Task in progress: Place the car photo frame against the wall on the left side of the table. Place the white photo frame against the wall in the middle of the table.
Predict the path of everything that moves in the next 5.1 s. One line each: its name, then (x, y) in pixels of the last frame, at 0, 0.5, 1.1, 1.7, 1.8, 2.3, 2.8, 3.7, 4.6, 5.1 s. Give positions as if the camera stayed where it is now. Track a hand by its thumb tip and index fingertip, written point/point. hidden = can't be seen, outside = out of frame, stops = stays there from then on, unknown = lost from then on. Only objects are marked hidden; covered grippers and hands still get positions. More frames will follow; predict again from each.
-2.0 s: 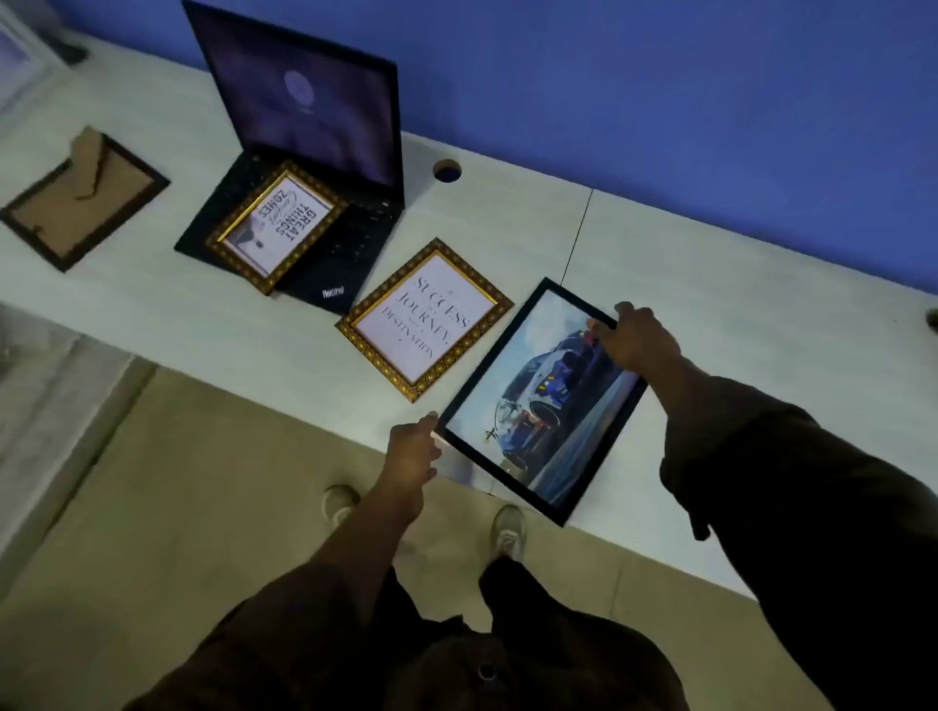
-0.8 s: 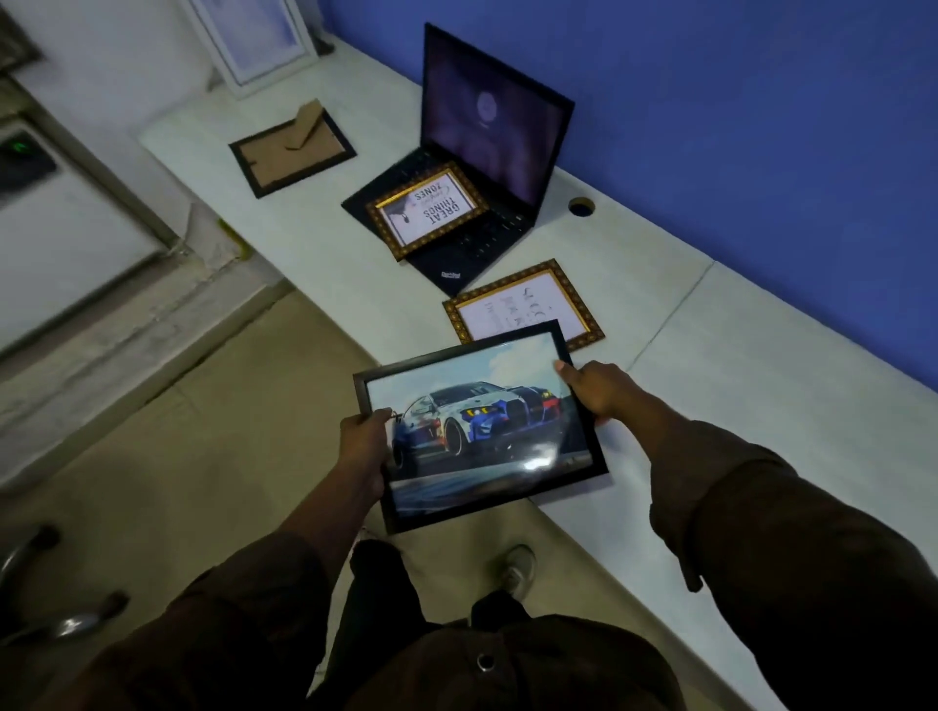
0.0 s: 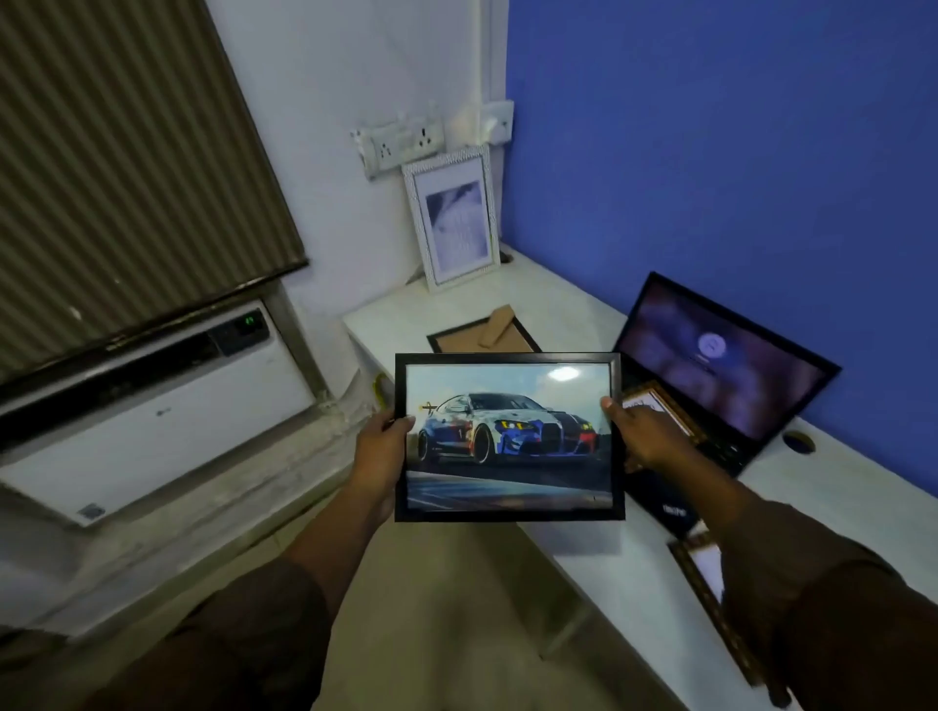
black-framed car photo: (509, 435) (497, 286) (540, 208) (583, 245) (585, 249) (591, 257) stops
white patterned photo frame: (454, 218) (454, 218) (454, 218) (454, 218) (454, 218) (454, 218) (454, 218) (454, 218) (459, 226) (488, 207)
left hand: (409, 422)/(415, 413) (419, 271)/(418, 251) (486, 188)/(489, 169) (549, 216)/(552, 213) (551, 222)/(554, 218) (552, 232)/(553, 230) (547, 237)/(538, 236) (425, 238)/(415, 244) (418, 235)/(424, 237) (454, 182)/(455, 184)
right hand: (602, 396)/(610, 444) (577, 263)/(588, 306) (604, 212)/(617, 228) (612, 249)/(628, 265) (615, 253)/(634, 268) (614, 259)/(636, 272) (609, 265)/(624, 279) (501, 229)/(520, 228) (502, 216)/(500, 220) (549, 199)/(545, 220)

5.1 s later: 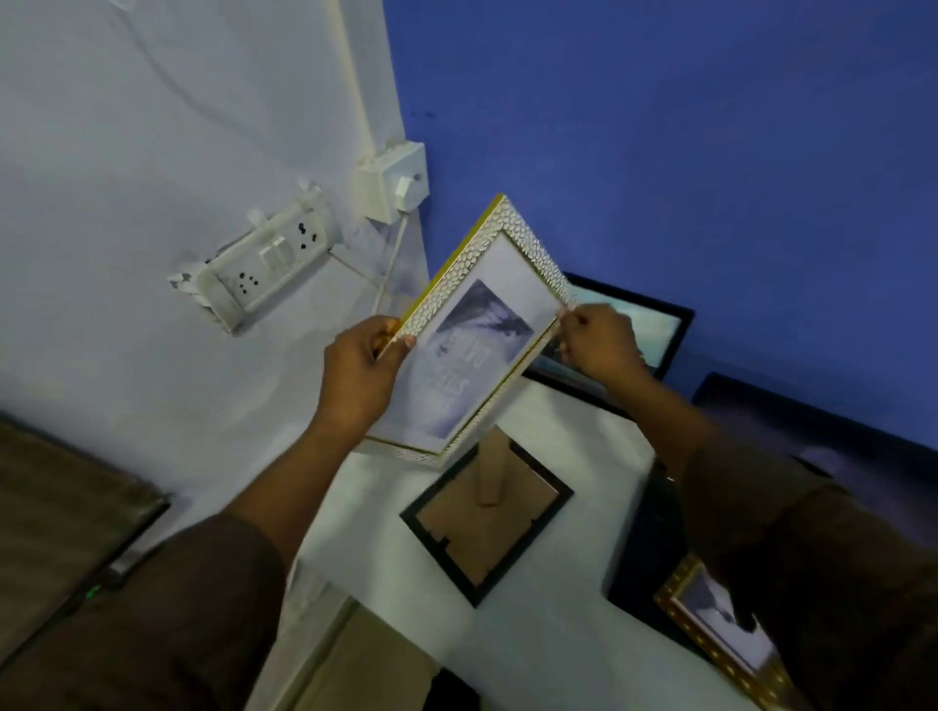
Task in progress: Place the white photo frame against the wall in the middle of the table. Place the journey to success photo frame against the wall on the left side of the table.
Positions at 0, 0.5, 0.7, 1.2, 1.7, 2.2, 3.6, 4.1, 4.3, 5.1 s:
white patterned photo frame: (462, 340) (657, 478) (750, 534) outside outside outside outside outside stops
left hand: (408, 340)/(410, 339) (677, 398)/(674, 382) (782, 425)/(772, 394) (857, 619)/(842, 626) outside outside outside outside outside outside
right hand: (562, 314)/(563, 346) (757, 402)/(764, 378) (891, 441)/(901, 434) outside outside outside outside outside outside outside

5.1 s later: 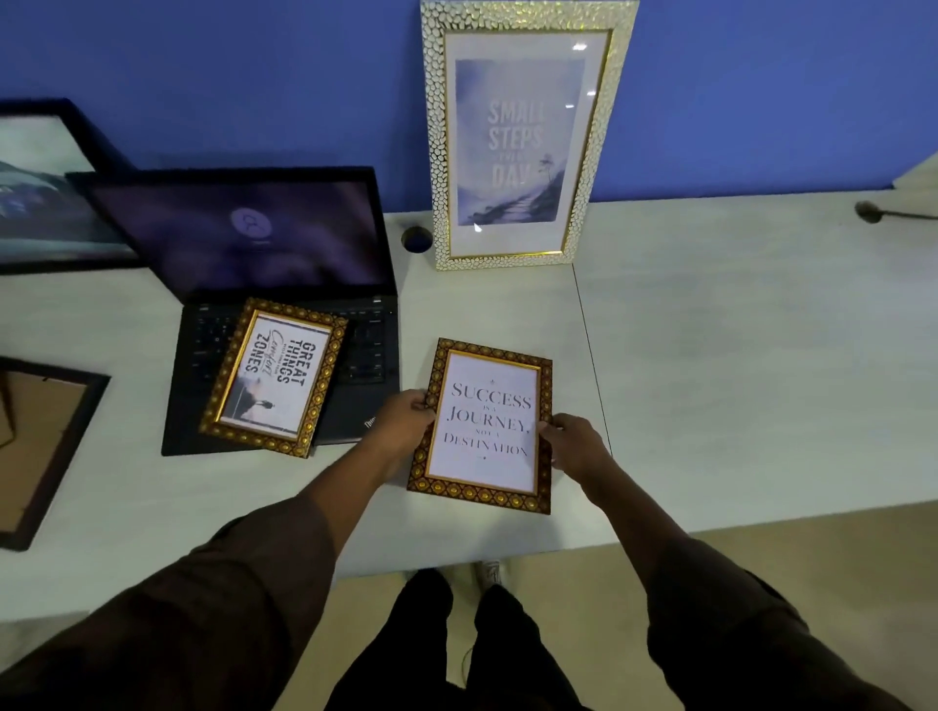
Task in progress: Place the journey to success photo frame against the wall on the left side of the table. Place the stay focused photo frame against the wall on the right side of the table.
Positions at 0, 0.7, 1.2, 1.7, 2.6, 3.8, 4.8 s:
gold "Success is a Journey" frame: (485, 425) (276, 432) outside outside outside outside outside
dark "Stay Focused" frame: (32, 447) (32, 447) (32, 447) (32, 447) (32, 447) (32, 447) (14, 461)
left hand: (429, 417)/(447, 408) (179, 522)/(179, 493) outside outside outside outside outside
right hand: (542, 424)/(537, 437) (330, 407)/(335, 410) outside outside outside outside (33, 455)/(55, 415)

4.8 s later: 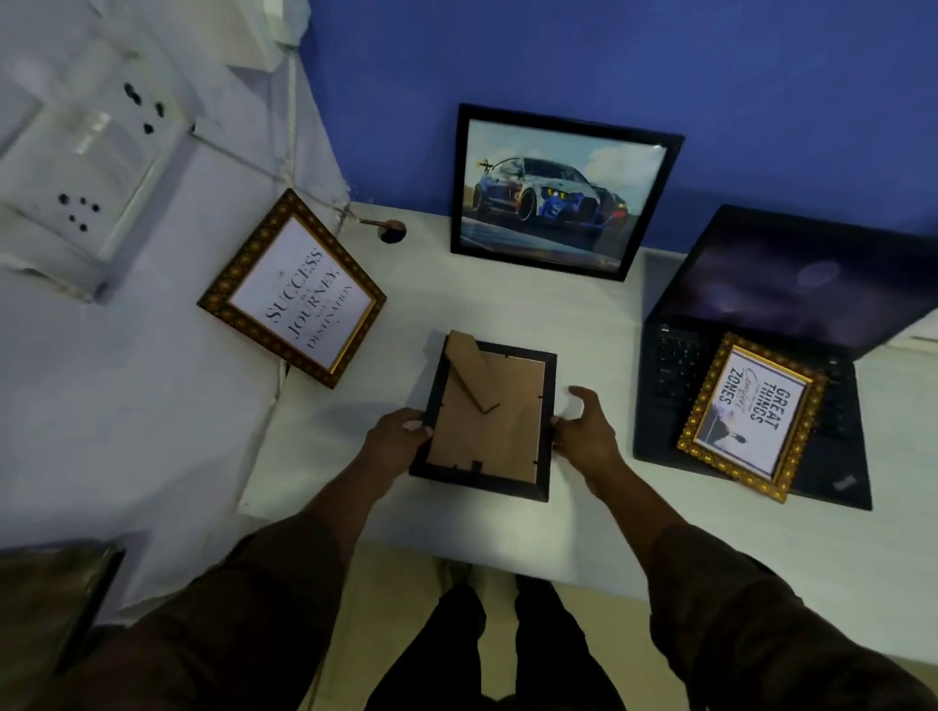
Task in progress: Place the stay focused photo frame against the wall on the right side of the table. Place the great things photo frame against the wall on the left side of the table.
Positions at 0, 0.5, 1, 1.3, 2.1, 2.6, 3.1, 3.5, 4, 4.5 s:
dark "Stay Focused" frame: (487, 418) (521, 393) (832, 469) outside outside outside outside outside outside outside
left hand: (430, 429)/(429, 423) (455, 376)/(469, 400) (836, 470)/(824, 517) outside outside outside outside outside (918, 466)/(869, 468) (792, 460)/(793, 461)
right hand: (556, 425)/(566, 394) (600, 411)/(595, 410) outside outside outside outside outside outside outside (901, 480)/(886, 454)

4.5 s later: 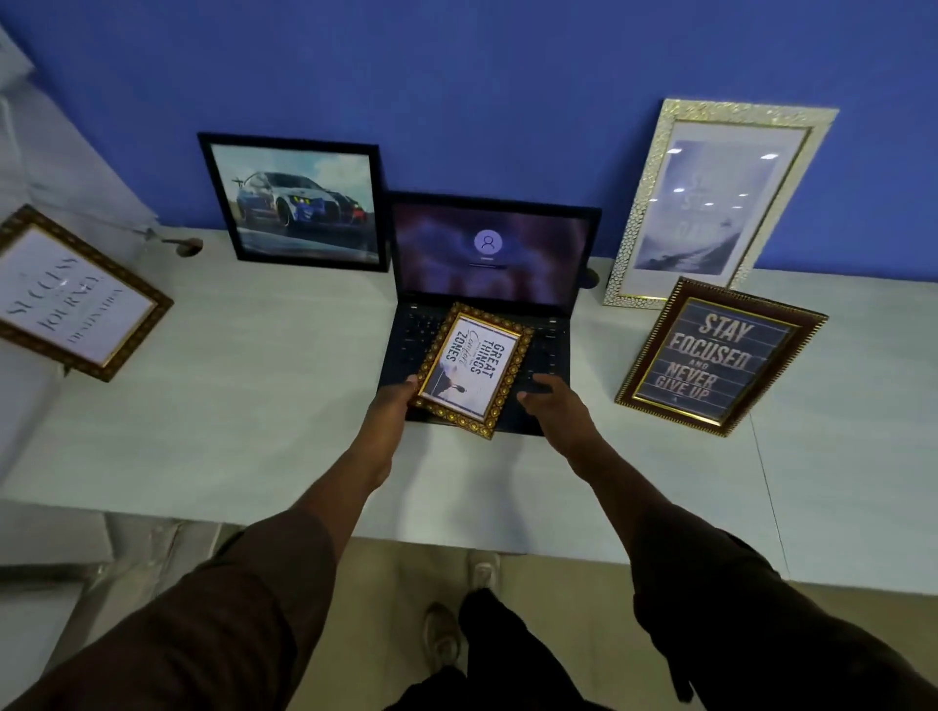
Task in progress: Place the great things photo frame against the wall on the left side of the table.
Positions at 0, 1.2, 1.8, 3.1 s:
gold "Great Things" frame: (472, 369) (395, 399) (230, 391) (213, 312)
left hand: (417, 381)/(430, 385) (338, 351)/(339, 358) (79, 389)/(144, 399) (137, 303)/(145, 312)
right hand: (522, 392)/(535, 378) (423, 354)/(413, 364) (264, 319)/(252, 345) (239, 234)/(225, 256)

